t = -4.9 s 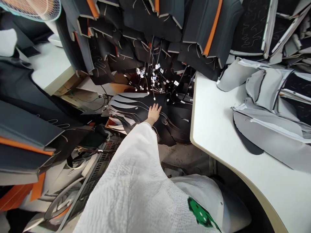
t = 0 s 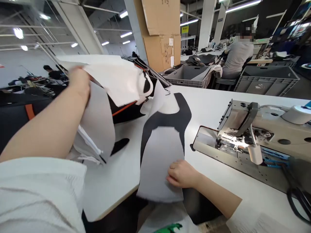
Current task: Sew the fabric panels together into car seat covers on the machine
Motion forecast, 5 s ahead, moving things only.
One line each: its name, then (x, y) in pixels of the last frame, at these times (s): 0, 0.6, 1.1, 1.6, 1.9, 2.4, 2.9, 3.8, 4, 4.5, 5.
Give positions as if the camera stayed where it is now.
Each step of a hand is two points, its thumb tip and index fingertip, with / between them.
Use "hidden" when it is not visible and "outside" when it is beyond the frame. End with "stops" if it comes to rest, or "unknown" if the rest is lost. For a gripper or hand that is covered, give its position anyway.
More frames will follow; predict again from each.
black curved panel with grey backing: (163, 146) (183, 132) (197, 122) (169, 147) (194, 139) (171, 144) (195, 155) (196, 150) (203, 157) (207, 171) (207, 174)
grey and black seat cover assembly: hidden hidden hidden hidden (151, 140) (144, 139) (149, 135) (156, 129) (160, 134) (167, 144) (169, 144)

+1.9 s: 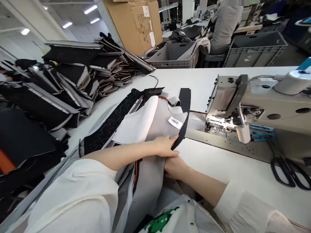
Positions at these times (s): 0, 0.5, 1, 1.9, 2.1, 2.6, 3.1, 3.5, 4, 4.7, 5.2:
black curved panel with grey backing: (183, 126) (159, 136) (185, 143) (186, 137) (192, 143) (197, 156) (198, 159) (198, 161) (199, 161) (198, 161) (196, 162)
grey and black seat cover assembly: (134, 136) (125, 137) (132, 130) (139, 123) (143, 128) (150, 138) (152, 138) (154, 137) (153, 139) (153, 136) (157, 137)
left hand: (177, 150)/(176, 132) (150, 108)/(150, 105) unknown
right hand: (163, 169)/(163, 164) (173, 137)/(164, 129) (173, 176)/(167, 177) (175, 155)/(174, 154) (177, 166)/(174, 161) (184, 178)/(181, 179) (189, 178)/(188, 183) (190, 179)/(189, 184) (190, 180)/(189, 183) (184, 190)/(184, 184) (182, 194)/(182, 186)

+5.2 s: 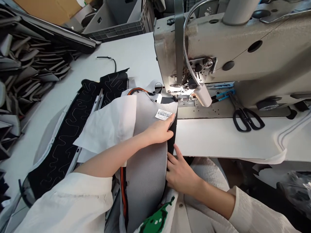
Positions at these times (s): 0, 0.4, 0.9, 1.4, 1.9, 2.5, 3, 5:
black curved panel with grey backing: (172, 142) (175, 133) (175, 132) (167, 145) (158, 162) (145, 185) (157, 178) (172, 134)
grey and black seat cover assembly: (114, 136) (119, 129) (123, 127) (123, 130) (115, 145) (100, 140) (115, 135) (127, 124)
left hand: (168, 132)/(174, 114) (175, 117)/(177, 104) (174, 121)/(175, 107) (177, 115)/(180, 110) (96, 156)/(100, 145) (144, 140)/(147, 121) (162, 136)/(169, 117) (171, 147)/(171, 123)
right hand: (164, 178)/(162, 171) (170, 157)/(169, 157) (168, 167)/(167, 167) (173, 153)/(169, 149) unknown

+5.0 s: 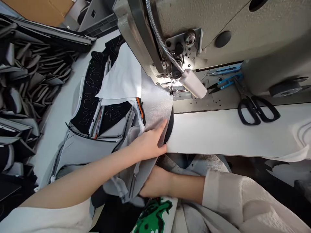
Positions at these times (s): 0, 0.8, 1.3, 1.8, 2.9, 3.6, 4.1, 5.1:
black curved panel with grey backing: (169, 129) (161, 146) (164, 141) (149, 177) (145, 175) (166, 158) (171, 149) (169, 149)
grey and black seat cover assembly: (117, 123) (115, 125) (114, 120) (116, 113) (117, 108) (118, 108) (118, 101) (120, 92)
left hand: (165, 145)/(165, 119) (159, 132)/(163, 113) (164, 129)/(169, 108) (168, 126)/(170, 101) (153, 119)/(163, 105) (165, 109)/(169, 96) (158, 111)/(167, 99) (158, 105)/(167, 106)
right hand: (134, 183)/(134, 184) (135, 172)/(132, 168) (144, 169)/(142, 174) (142, 153)/(136, 150) (151, 158)/(153, 159) (173, 154)/(162, 150) (179, 137)/(168, 135) (172, 134)/(164, 129)

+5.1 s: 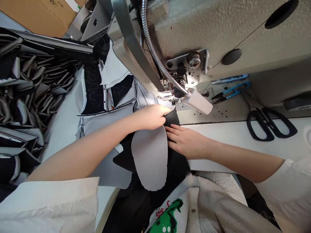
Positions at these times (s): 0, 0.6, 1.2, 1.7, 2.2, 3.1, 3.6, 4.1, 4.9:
black curved panel with grey backing: (174, 165) (168, 167) (153, 166) (154, 173) (157, 167) (160, 167) (158, 173) (154, 170) (157, 164)
left hand: (161, 118)/(170, 117) (168, 128)/(171, 112) (155, 121)/(165, 113) (174, 121)/(174, 116) (175, 119)/(172, 106) (171, 113)/(175, 111) (174, 114)/(177, 117) (173, 115)/(173, 109) (174, 115)/(175, 114)
right hand: (176, 148)/(167, 141) (174, 152)/(164, 149) (167, 158)/(155, 152) (167, 145)/(161, 146) (176, 142)/(171, 145) (181, 125)/(175, 118) (170, 146)/(168, 146) (172, 135)/(173, 139) (181, 112)/(175, 107)

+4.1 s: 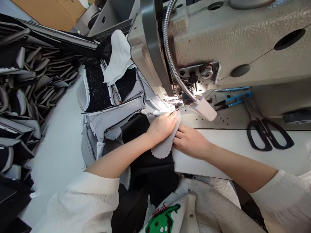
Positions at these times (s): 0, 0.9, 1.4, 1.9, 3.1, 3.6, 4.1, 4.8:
black curved panel with grey backing: (153, 172) (156, 166) (157, 166) (156, 163) (154, 166) (150, 169) (150, 166) (147, 159)
grey and black seat cover assembly: (124, 104) (119, 105) (121, 106) (123, 99) (123, 102) (122, 103) (121, 102) (119, 97)
left hand: (176, 118)/(176, 112) (177, 118)/(177, 117) (176, 119)/(176, 111) (176, 118)/(172, 111) (188, 127)/(176, 116) (172, 132)/(173, 111) (169, 125)/(178, 111) (169, 130)/(176, 111)
right hand: (173, 138)/(173, 142) (183, 115)/(178, 111) (183, 116)/(177, 110) unknown

